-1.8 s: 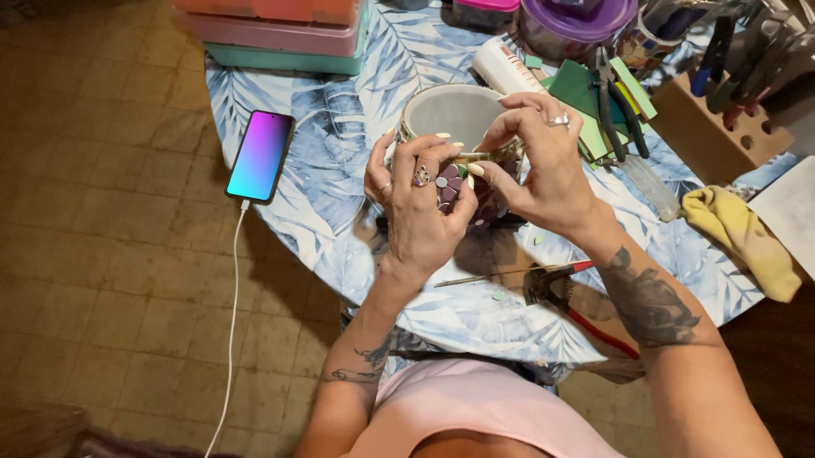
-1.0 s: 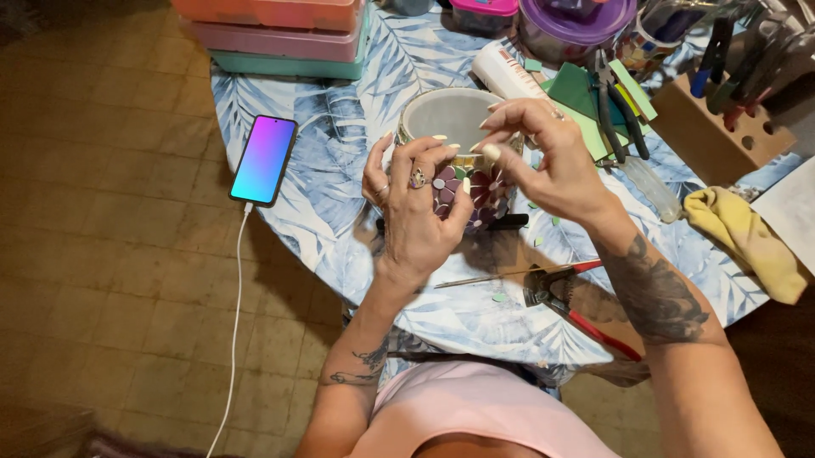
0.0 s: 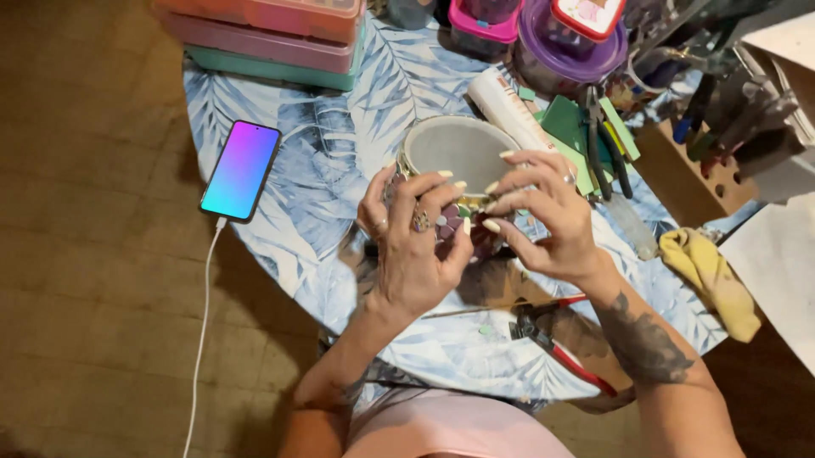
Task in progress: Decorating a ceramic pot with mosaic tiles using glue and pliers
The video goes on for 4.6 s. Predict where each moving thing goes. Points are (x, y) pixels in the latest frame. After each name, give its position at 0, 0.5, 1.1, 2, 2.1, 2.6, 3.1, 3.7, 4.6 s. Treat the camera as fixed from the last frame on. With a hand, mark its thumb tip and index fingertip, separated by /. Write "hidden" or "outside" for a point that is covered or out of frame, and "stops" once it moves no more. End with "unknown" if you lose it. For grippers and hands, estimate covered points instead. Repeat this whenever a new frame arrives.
small green mosaic tile: (465, 211) (464, 203) (462, 204) (469, 218) (468, 219) (466, 220) (573, 266) (619, 299) (623, 307)
left hand: (463, 227)/(461, 194) (461, 213)/(458, 182) (457, 208)/(455, 180) (463, 233)/(462, 200) (462, 233)/(462, 201) (463, 234)/(460, 198) (547, 306)/(549, 306) (624, 321)/(614, 321) (636, 313)/(618, 327)
right hand: (484, 220)/(490, 209) (486, 210)/(488, 204) (483, 206)/(489, 198) (486, 225)/(493, 219) (481, 225)/(488, 222) (481, 220)/(490, 217) (584, 271)/(580, 268) (627, 308)/(619, 305) (633, 323)/(622, 311)

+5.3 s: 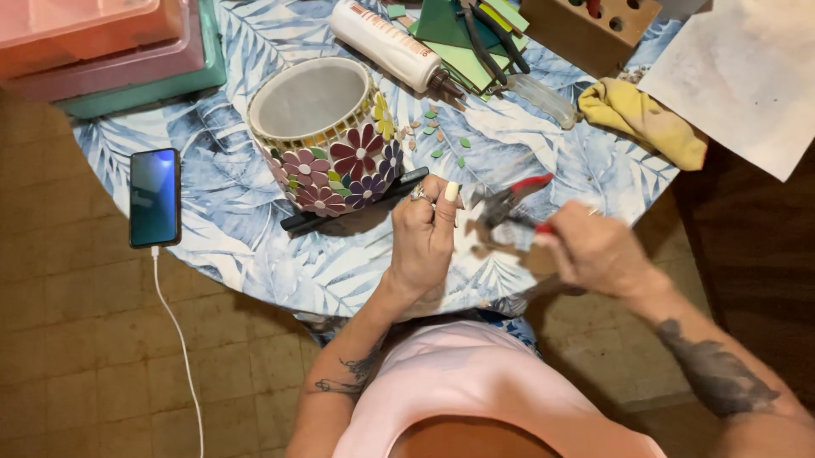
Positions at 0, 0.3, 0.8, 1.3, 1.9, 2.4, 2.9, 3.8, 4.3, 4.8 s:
small green mosaic tile: (460, 188) (461, 187) (481, 193) (541, 218) (532, 223) (559, 244) (585, 261) (592, 272) (568, 264) (570, 270)
red-handled tile nippers: (512, 211) (552, 173) (555, 205) (580, 250) (574, 256) (593, 276) (609, 299) (620, 311) (606, 303) (608, 309)
left hand: (449, 188)/(458, 209) (452, 190)/(456, 222) (473, 190)/(476, 216) (530, 215)/(520, 241) (522, 225)/(513, 246) (552, 244)/(539, 263) (576, 261)/(561, 279) (583, 270)/(569, 285) (557, 266)/(545, 281) (560, 270)/(547, 288)
right hand: (541, 238)/(555, 233) (583, 194)/(595, 206) (550, 234)/(572, 180) (587, 279)/(591, 241) (584, 287)/(587, 248) (600, 308)/(606, 271) (618, 329)/(622, 296) (625, 341)/(636, 303) (607, 333)/(613, 303) (613, 339)/(617, 302)

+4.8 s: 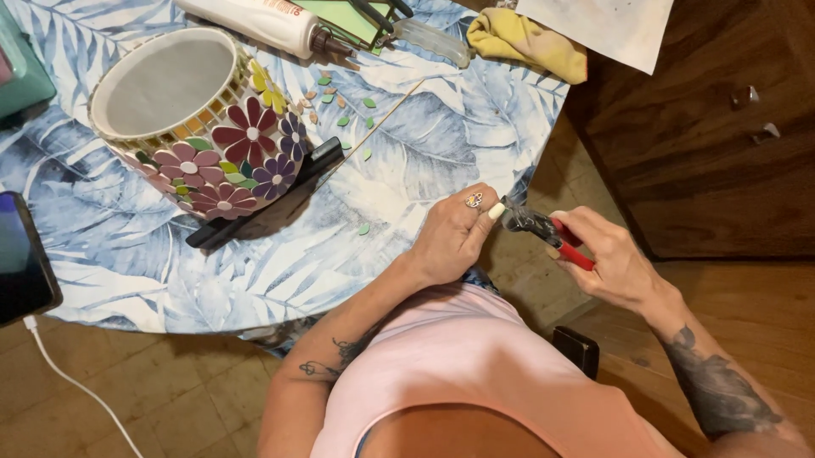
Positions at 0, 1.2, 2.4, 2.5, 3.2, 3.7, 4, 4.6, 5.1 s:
small green mosaic tile: (503, 201) hidden (409, 200) hidden hidden hidden (430, 175) (413, 168) (422, 167)
red-handled tile nippers: (545, 230) (534, 230) (472, 34) stops
white sandpaper sheet: (599, 23) (599, 23) (599, 23) outside (597, 117) (504, 179) (471, 172) stops
left hand: (494, 204)/(487, 225) (471, 230)/(459, 234) (398, 202)/(394, 219) (412, 211)/(410, 224) (514, 68)/(509, 85) (441, 67)/(440, 86) (418, 179)/(431, 202) (404, 173)/(424, 181) (413, 189)/(421, 175)
right hand: (556, 256)/(551, 221) (552, 251)/(531, 216) (668, 1)/outside (648, 54)/(648, 60) (640, 208)/(645, 181) (488, 270)/(498, 264) (466, 257)/(467, 269) (429, 171)/(417, 163) (433, 162)/(428, 157)

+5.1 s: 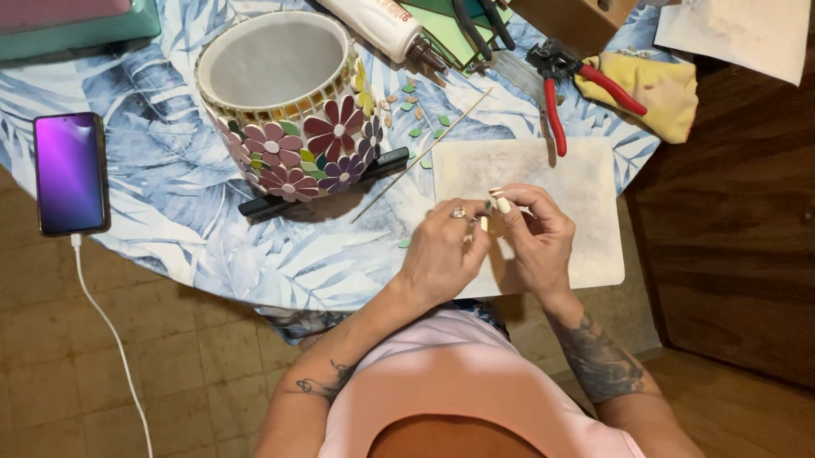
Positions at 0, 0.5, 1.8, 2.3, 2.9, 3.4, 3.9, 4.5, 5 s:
left hand: (477, 223)/(489, 211) (484, 232)/(493, 207) (481, 216)/(470, 219) (482, 267)/(480, 240) (480, 281)/(473, 239) (482, 281)/(475, 238) stops
right hand: (503, 201)/(499, 194) (502, 202)/(493, 191) (492, 206)/(496, 222) (502, 203)/(514, 213) (484, 194)/(495, 193) (487, 194)/(499, 197) (495, 200)/(507, 204) (529, 223)/(539, 229) (576, 238)/(580, 243)

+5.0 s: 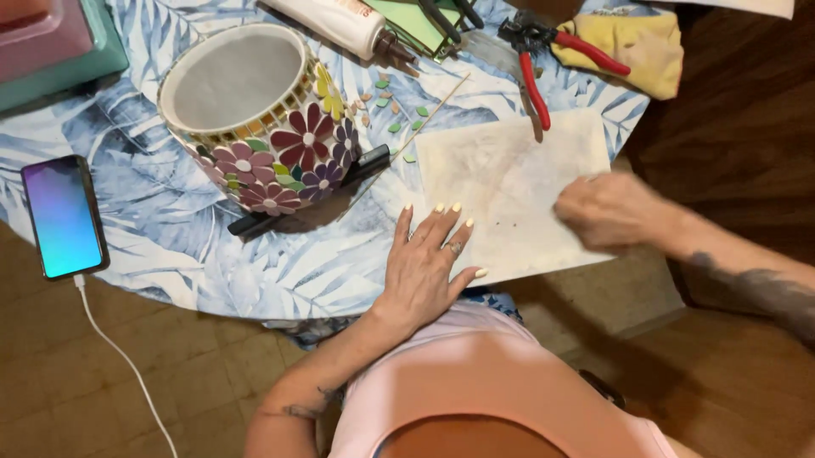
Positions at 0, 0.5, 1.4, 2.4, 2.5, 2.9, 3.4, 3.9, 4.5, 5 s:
small green mosaic tile: hidden (520, 209) hidden (515, 208) (509, 210) (497, 209) (497, 213) (497, 214) hidden hidden
left hand: (480, 270)/(470, 226) (496, 234)/(498, 210) (468, 249)/(466, 216) (490, 236)/(485, 206) (489, 234)/(488, 207) (487, 221)/(488, 209) (479, 221)/(486, 216) (481, 219)/(482, 214) (472, 255)/(470, 213) (473, 255)/(472, 213)
right hand: (570, 212)/(575, 217) (525, 202)/(529, 225) (466, 170)/(477, 170) (520, 203)/(520, 223) (513, 201)/(513, 226) (507, 200)/(504, 225) (505, 207)/(508, 238) (501, 206)/(509, 232) (466, 169)/(478, 173) (473, 176)/(483, 178)

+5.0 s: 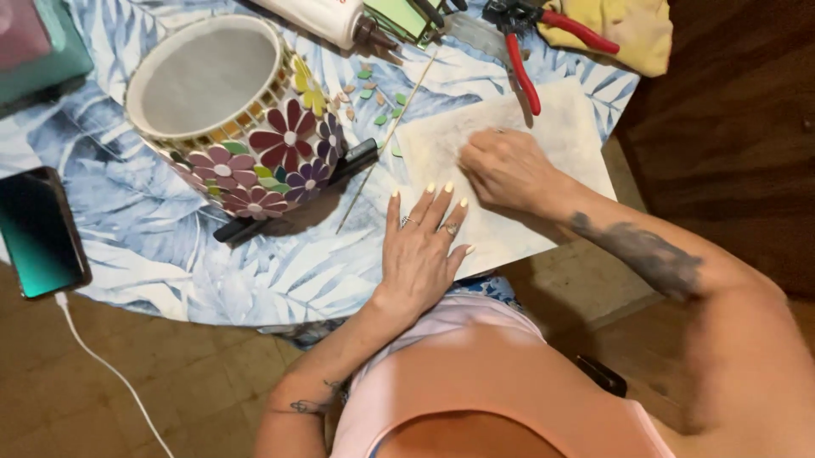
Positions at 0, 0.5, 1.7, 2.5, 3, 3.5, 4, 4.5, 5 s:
small green mosaic tile: hidden (490, 171) (472, 194) (472, 189) (476, 195) (479, 199) (482, 204) hidden hidden
left hand: (468, 248)/(464, 205) (468, 246)/(462, 206) (468, 203)/(470, 187) (468, 198)/(466, 181) (477, 200)/(478, 186) (480, 203)/(483, 190) (477, 209)/(483, 196) (476, 244)/(468, 205) (475, 247)/(470, 205)
right hand: (463, 166)/(474, 167) (507, 164)/(509, 157) (480, 192)/(491, 164) (502, 180)/(490, 158) (499, 186)/(492, 167) (479, 190)/(468, 212) (482, 194)/(490, 219) (517, 188)/(526, 193) (510, 186)/(520, 191)

